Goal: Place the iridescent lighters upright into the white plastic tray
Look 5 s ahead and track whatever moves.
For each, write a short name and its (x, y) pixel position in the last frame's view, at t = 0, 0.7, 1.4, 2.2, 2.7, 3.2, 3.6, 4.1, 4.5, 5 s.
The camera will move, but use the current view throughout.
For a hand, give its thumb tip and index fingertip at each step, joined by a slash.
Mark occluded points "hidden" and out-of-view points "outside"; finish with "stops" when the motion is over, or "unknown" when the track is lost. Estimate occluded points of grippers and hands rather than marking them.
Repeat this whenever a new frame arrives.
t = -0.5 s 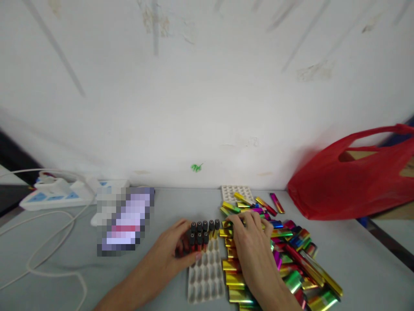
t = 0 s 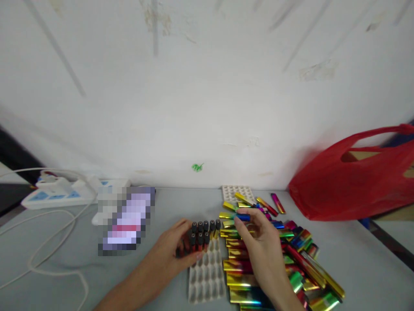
blue and gold lighter: (235, 217) (244, 236) (242, 242) (238, 240) (236, 237) (236, 240) (231, 240) (232, 241) (230, 242) (208, 244)
right hand: (236, 217)/(237, 215) (242, 214)/(234, 218) (236, 224)/(243, 255) (238, 222)/(236, 252) (240, 225)/(234, 250) (230, 243)/(231, 261) (226, 248)/(228, 260) (226, 242)/(220, 258) (232, 230)/(225, 244) (212, 248)/(205, 240)

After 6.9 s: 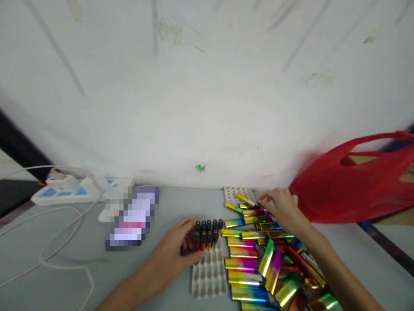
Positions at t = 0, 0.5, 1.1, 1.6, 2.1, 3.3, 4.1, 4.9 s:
blue and gold lighter: (247, 200) (247, 200) (251, 198) (263, 189) (264, 192) (240, 231) (245, 229) (237, 230)
right hand: (262, 200)/(259, 202) (260, 204)/(257, 205) (267, 204)/(271, 204) (273, 187)/(275, 189) (275, 193)/(276, 191) (240, 209)/(237, 227) (241, 218)/(244, 244) (234, 222)/(235, 249)

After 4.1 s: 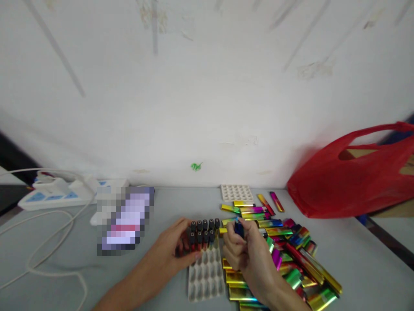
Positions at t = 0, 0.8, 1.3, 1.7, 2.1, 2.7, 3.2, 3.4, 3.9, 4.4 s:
blue and gold lighter: (239, 231) (231, 233) (229, 226) (231, 227) (222, 231) (218, 237) stops
right hand: (236, 217)/(241, 244) (229, 223)/(231, 250) (224, 226)/(226, 241) (231, 216)/(222, 228) (220, 226)/(214, 228) (217, 237)/(212, 233) (218, 236)/(211, 229) (220, 235)/(212, 227) (218, 236)/(214, 233) (223, 236)/(215, 232)

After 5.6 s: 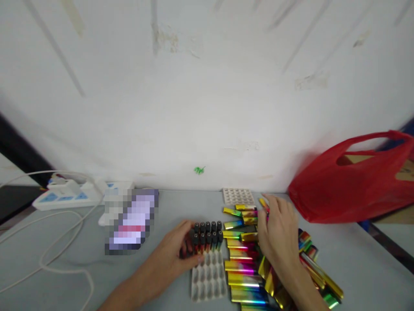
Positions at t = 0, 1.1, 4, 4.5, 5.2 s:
white plastic tray: (208, 270) (209, 275) (207, 261) stops
blue and gold lighter: (214, 240) (212, 242) (196, 242) stops
blue and gold lighter: (219, 239) (217, 241) (196, 235) stops
magenta and gold lighter: hidden (285, 205) (244, 232) (228, 243) (224, 248)
left hand: (202, 256)/(203, 239) (205, 266)/(204, 234) (195, 288)/(204, 215) (192, 283)/(204, 218) (192, 286)/(205, 218)
right hand: (264, 207)/(261, 196) (278, 212)/(279, 218) (241, 219)/(246, 249) (230, 222)/(221, 238) (225, 263)/(220, 256)

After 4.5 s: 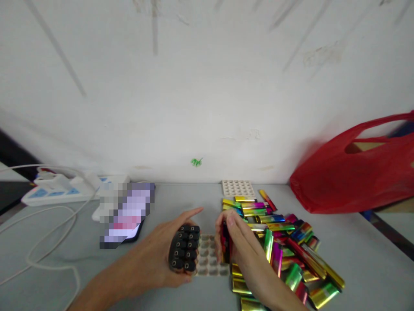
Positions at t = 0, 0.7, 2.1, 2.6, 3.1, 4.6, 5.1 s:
magenta and gold lighter: (226, 238) (221, 244) (232, 239) (227, 233) (203, 234) (202, 230) (202, 228)
left hand: (190, 276)/(201, 211) (189, 278)/(203, 211) (192, 282)/(203, 210) (192, 281)/(204, 211) (189, 287)/(202, 213) (193, 275)/(195, 198) (193, 273)/(194, 197)
right hand: (228, 216)/(218, 232) (223, 257)/(217, 251) (228, 220)/(234, 257) (223, 222)/(214, 229) (212, 239)/(197, 223) (238, 244)/(240, 245) (230, 233)/(236, 236)

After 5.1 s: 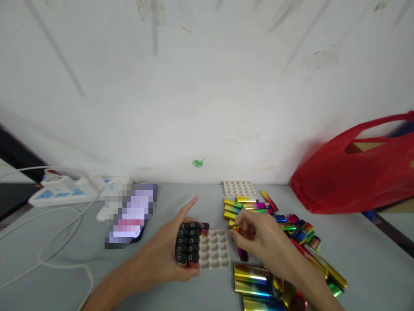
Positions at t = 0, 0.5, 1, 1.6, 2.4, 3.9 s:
magenta and gold lighter: (241, 244) (231, 213) (234, 227) (237, 228) (236, 233) (232, 232)
left hand: (196, 274)/(197, 199) (197, 279)/(199, 201) (199, 277)/(200, 202) (200, 278)/(201, 203) (200, 281)/(202, 205) (202, 298)/(204, 207)
right hand: (232, 234)/(238, 237) (229, 220)/(223, 208) (234, 216)/(224, 232) (236, 213)/(237, 241) (236, 214)/(238, 248) (232, 219)/(226, 235)

